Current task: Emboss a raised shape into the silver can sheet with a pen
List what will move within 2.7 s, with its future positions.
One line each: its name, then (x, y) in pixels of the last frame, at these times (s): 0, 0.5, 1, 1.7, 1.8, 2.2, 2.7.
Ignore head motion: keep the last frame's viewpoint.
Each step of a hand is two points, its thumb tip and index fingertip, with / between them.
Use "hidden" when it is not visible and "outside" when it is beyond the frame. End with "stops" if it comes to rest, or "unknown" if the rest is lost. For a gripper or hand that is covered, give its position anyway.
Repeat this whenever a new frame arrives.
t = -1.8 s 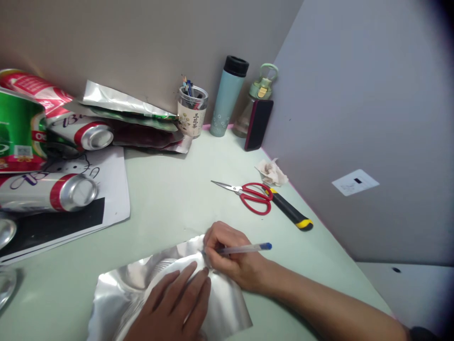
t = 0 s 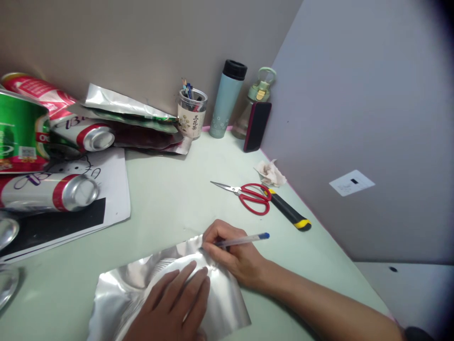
left hand: (211, 317)/(209, 285) (212, 319)/(208, 284) (212, 322)/(208, 285) (205, 310)/(209, 283) (211, 315)/(207, 283) (197, 309)/(209, 285) (210, 313)/(209, 284)

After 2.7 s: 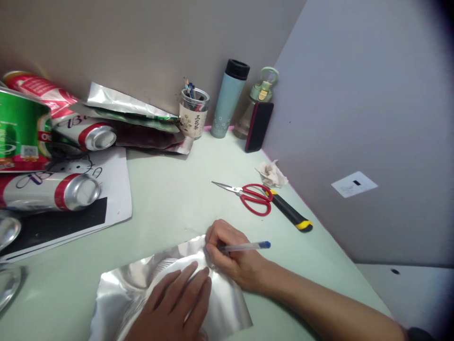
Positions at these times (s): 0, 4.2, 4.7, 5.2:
silver can sheet: (167, 292) (149, 282) (160, 272) (151, 278)
left hand: (211, 314)/(210, 284) (38, 320)/(85, 272) (49, 311)/(90, 268) (43, 311)/(89, 273)

